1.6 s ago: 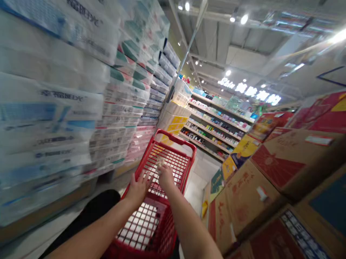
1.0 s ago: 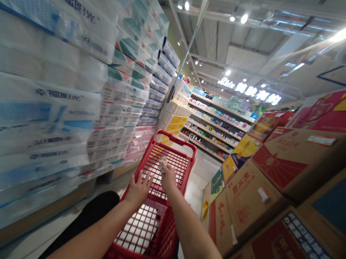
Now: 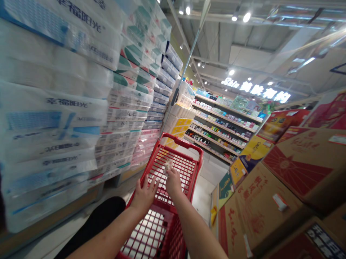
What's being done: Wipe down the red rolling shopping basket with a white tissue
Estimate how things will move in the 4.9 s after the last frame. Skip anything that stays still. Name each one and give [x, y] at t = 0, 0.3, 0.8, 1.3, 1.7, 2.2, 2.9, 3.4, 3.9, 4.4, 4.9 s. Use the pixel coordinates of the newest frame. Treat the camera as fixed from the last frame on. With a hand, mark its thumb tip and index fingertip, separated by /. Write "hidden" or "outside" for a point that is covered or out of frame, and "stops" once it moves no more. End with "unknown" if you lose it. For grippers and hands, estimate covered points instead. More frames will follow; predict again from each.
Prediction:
crumpled white tissue: [168, 167] [170, 166] [166, 170] [170, 172] [161, 178] [169, 176] [163, 179] [168, 177] [162, 180] [167, 181] [174, 180]
right hand: [169, 178]/[163, 172] [170, 177]/[165, 170] [170, 184]/[162, 178] [171, 188]/[166, 176] [167, 191]/[159, 183] [170, 191]/[165, 179] [169, 192]/[162, 182] [168, 193]/[166, 178] [168, 195]/[162, 181] [165, 190]/[166, 184] [171, 188]/[173, 181]

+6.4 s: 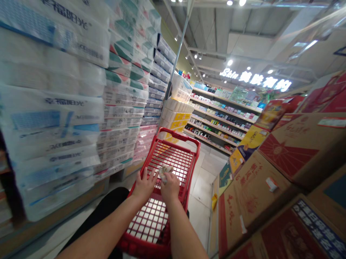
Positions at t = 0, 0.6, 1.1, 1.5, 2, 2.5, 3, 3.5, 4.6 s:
crumpled white tissue: [165, 172] [163, 171] [173, 169] [166, 171] [169, 169] [169, 170] [167, 173] [172, 171] [163, 162]
left hand: [151, 183]/[159, 173] [152, 182]/[159, 174] [152, 184]/[161, 173] [153, 183]/[162, 173] [153, 183]/[162, 172] [154, 184]/[163, 174] [153, 196]/[163, 173] [168, 178]/[176, 168] [162, 171]/[171, 168]
right hand: [164, 181]/[164, 173] [164, 181]/[163, 172] [171, 178]/[172, 171] [167, 180]/[165, 171] [169, 180]/[170, 171] [169, 181]/[169, 171] [166, 182]/[167, 172] [168, 177]/[174, 168] [163, 180]/[165, 178]

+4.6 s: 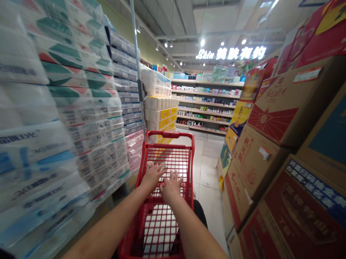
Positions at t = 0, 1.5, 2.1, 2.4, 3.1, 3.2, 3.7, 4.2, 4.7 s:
crumpled white tissue: [156, 166] [155, 162] [160, 153] [151, 152] [160, 153] [159, 153] [156, 152] [158, 153] [160, 151]
left hand: [158, 176]/[166, 170] [152, 171]/[159, 163] [158, 161]/[166, 154] [156, 157]/[160, 149] [158, 163]/[166, 155] [157, 162]/[165, 154] [156, 160]/[160, 151] [155, 163]/[161, 153] [158, 161]/[165, 154]
right hand: [160, 184]/[163, 182] [166, 168]/[168, 162] [166, 167]/[166, 165] [165, 164]/[165, 162] [163, 164]/[165, 164] [164, 164]/[166, 165] [166, 161]/[165, 162] [163, 163]/[167, 156] [167, 159]/[167, 156]

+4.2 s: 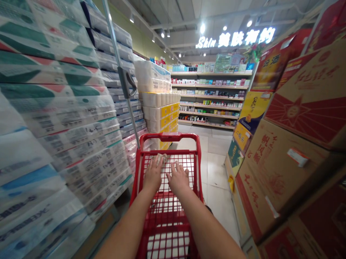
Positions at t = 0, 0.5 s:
right hand: [167, 173]/[171, 163] [172, 167]/[171, 163]

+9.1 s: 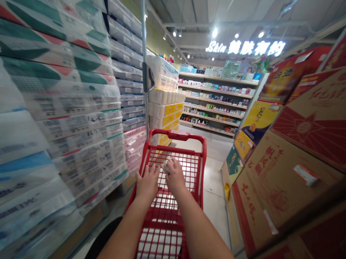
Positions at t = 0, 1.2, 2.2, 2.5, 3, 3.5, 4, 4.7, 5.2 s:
crumpled white tissue: [168, 165] [169, 166] [167, 166] [163, 166] [170, 165] [170, 166] [166, 161] [167, 159] [170, 158]
left hand: [152, 181]/[160, 167] [153, 182]/[157, 167] [153, 182]/[155, 167] [152, 181]/[157, 167] [153, 181]/[158, 169] [154, 183]/[157, 169] [153, 180]/[157, 169] [156, 172]/[159, 163] [153, 175]/[156, 169]
right hand: [168, 173]/[165, 162] [170, 172]/[169, 160] [170, 171]/[166, 163] [163, 175]/[160, 165] [169, 172]/[167, 160] [171, 172]/[168, 162] [168, 171]/[163, 161] [170, 166]/[165, 157] [176, 166]/[172, 151]

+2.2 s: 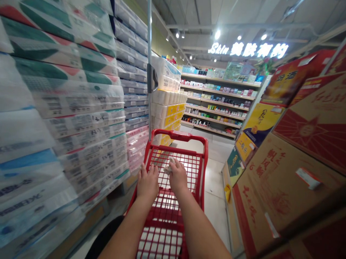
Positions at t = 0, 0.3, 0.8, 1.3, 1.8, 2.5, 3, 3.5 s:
crumpled white tissue: [169, 166] [165, 166] [172, 165] [172, 167] [168, 162] [169, 160] [172, 159] [173, 158]
left hand: [154, 182]/[157, 167] [154, 181]/[158, 168] [155, 181]/[159, 170] [155, 183]/[159, 170] [154, 181]/[159, 169] [157, 172]/[160, 164] [155, 176]/[158, 169] [153, 179]/[158, 167]
right hand: [172, 171]/[167, 164] [165, 176]/[161, 165] [170, 173]/[168, 161] [173, 173]/[170, 163] [170, 172]/[165, 162] [171, 167]/[167, 158] [177, 166]/[174, 152] [176, 164]/[171, 157]

